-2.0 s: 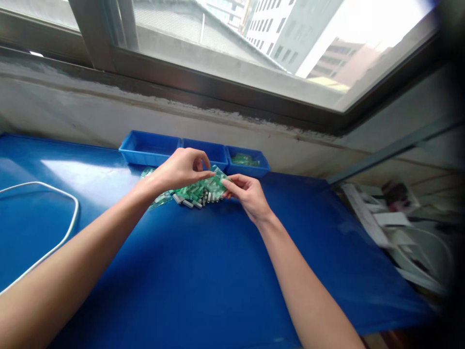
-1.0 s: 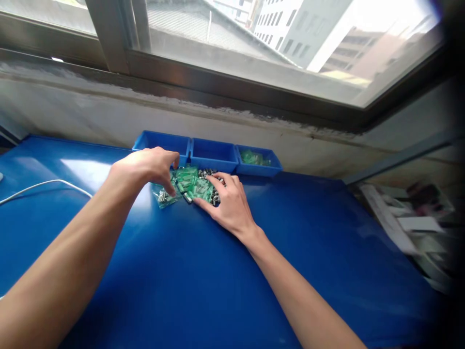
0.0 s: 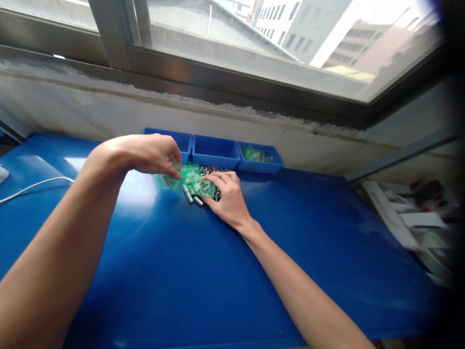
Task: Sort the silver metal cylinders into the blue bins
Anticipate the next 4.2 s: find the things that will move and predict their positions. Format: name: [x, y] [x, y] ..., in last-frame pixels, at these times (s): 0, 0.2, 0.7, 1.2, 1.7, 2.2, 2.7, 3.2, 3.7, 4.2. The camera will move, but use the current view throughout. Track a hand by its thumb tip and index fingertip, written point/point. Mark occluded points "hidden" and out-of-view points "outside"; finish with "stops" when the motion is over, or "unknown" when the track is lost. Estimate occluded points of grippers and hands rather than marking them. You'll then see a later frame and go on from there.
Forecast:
small green plastic bag: [206, 188] [213, 182] [240, 179] [246, 174] [238, 172] [260, 156] [260, 156] [260, 156] [260, 156] hidden
clear greenish plastic bag: [169, 177] [186, 167] [209, 167] [218, 170] [217, 169] [216, 174] [219, 170] [231, 167] [235, 171] [259, 154]
left hand: [178, 178]/[176, 173] [194, 169]/[190, 166] [218, 164]/[211, 162] [231, 162]/[222, 162] [228, 162]/[224, 160] [224, 179]/[220, 169] [224, 178]/[231, 162] [245, 154]/[238, 166] [239, 171]/[235, 171] [221, 178]/[219, 169]
right hand: [201, 194]/[201, 179] [208, 183]/[205, 178] [239, 173]/[240, 181] [249, 167]/[251, 179] [242, 177]/[239, 180] [265, 160]/[270, 158] [248, 169]/[246, 167] [235, 174]/[237, 171] [245, 171]/[243, 174] [262, 161]/[265, 160]

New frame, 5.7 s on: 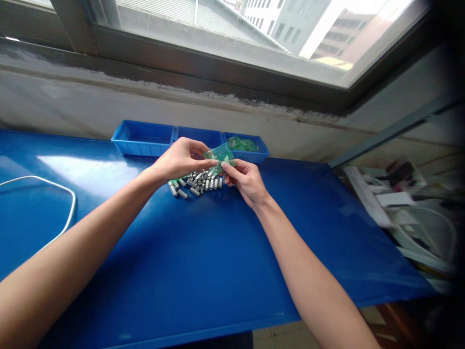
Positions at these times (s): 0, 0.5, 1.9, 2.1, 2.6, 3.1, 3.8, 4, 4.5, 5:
small green plastic bag: [220, 158] [222, 157] [240, 145] [240, 145] [240, 145] hidden hidden hidden hidden hidden
small green plastic bag: hidden hidden hidden [183, 165] [178, 167] [210, 165] [216, 164] [215, 164] [242, 144] [242, 144]
left hand: [222, 165]/[213, 163] [217, 160]/[211, 161] [190, 173]/[198, 168] [185, 173]/[194, 165] [176, 170]/[187, 163] [211, 165]/[206, 150] [221, 160]/[215, 164] [219, 161]/[211, 164] [214, 160]/[209, 162] [196, 167]/[197, 165]
right hand: [223, 164]/[222, 170] [228, 160]/[228, 164] [225, 161]/[221, 165] [222, 162]/[219, 166] [219, 163]/[216, 168] [217, 166]/[214, 172] [223, 164]/[221, 169] [222, 166]/[220, 168] [248, 150]/[253, 152] [234, 154]/[231, 159]

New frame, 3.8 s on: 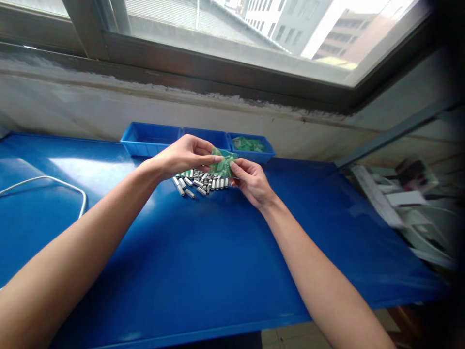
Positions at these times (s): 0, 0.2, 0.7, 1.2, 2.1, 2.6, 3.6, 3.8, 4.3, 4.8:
small green plastic bag: [223, 163] [222, 163] [248, 144] [248, 144] hidden hidden hidden hidden hidden hidden
small green plastic bag: hidden hidden hidden hidden [187, 164] [218, 168] [219, 171] [220, 168] [227, 164] [247, 143]
left hand: [228, 159]/[222, 163] [226, 160]/[217, 163] [220, 159]/[215, 162] [202, 167]/[203, 165] [179, 169]/[188, 161] [216, 171]/[217, 166] [223, 164]/[217, 164] [224, 161]/[218, 160] [223, 162]/[222, 152] [228, 171]/[230, 164]
right hand: [230, 163]/[228, 168] [229, 165]/[226, 168] [254, 150]/[259, 151] [240, 154]/[237, 158] [230, 159]/[224, 166] [230, 159]/[225, 166] [225, 171]/[224, 169] [227, 172]/[227, 168] [236, 163]/[237, 162] [255, 150]/[264, 156]

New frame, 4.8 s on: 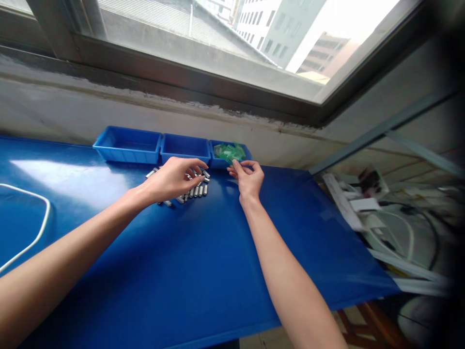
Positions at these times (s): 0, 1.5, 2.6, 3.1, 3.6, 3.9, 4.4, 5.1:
silver metal cylinder: hidden hidden [150, 174] [144, 170] [161, 168] [164, 174] [191, 148] hidden
left hand: [205, 178]/[208, 171] [151, 169]/[158, 167] [153, 177]/[159, 173] [147, 173]/[151, 166] [165, 171]/[162, 157] [163, 178]/[163, 158] [163, 179]/[167, 176] [153, 176]/[156, 173]
right hand: [234, 158]/[243, 163] [198, 179]/[195, 178] [202, 178]/[200, 178] [190, 180]/[186, 179] [177, 174]/[174, 161] [169, 181]/[164, 173] [190, 150]/[192, 146] [180, 169]/[176, 165]

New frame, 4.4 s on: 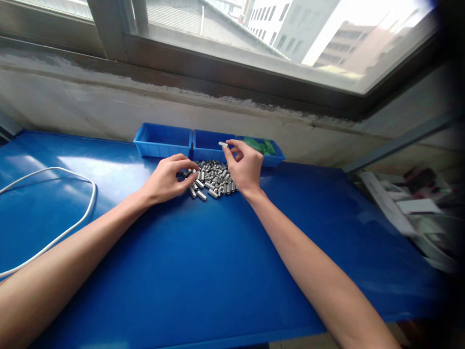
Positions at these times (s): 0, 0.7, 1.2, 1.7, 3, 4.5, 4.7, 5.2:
silver metal cylinder: hidden hidden hidden hidden [177, 171] [198, 169] [213, 149] hidden
left hand: [198, 175]/[200, 172] [186, 172]/[188, 169] [189, 162]/[189, 151] [197, 173]/[190, 147] [182, 172]/[184, 169] [197, 167]/[195, 158] [193, 168]/[198, 163] [189, 171]/[196, 166]
right hand: [223, 146]/[224, 143] [214, 165]/[209, 161] [211, 168]/[206, 165] [202, 176]/[195, 163] [214, 162]/[209, 155] [200, 172]/[197, 166] [213, 154]/[213, 149] [213, 152]/[214, 146]

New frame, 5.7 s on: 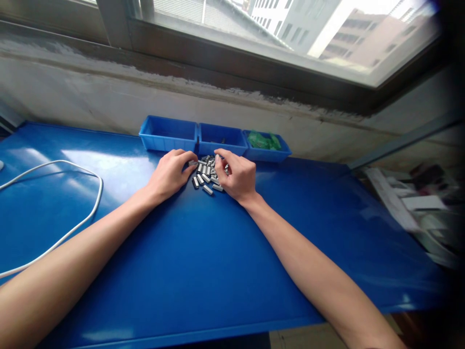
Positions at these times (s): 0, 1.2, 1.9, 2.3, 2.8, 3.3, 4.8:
silver metal cylinder: [193, 163] [197, 156] [222, 141] hidden hidden hidden hidden
left hand: [197, 164]/[198, 162] [200, 151]/[196, 149] [197, 160]/[201, 155] [197, 166]/[199, 166] [203, 156]/[201, 148] [206, 159]/[205, 148] [202, 166]/[209, 161]
right hand: [218, 158]/[213, 152] [204, 169]/[203, 155] [223, 144]/[224, 142] [224, 145]/[225, 139] [213, 162]/[209, 153] [204, 169]/[201, 160] [229, 146]/[225, 144]

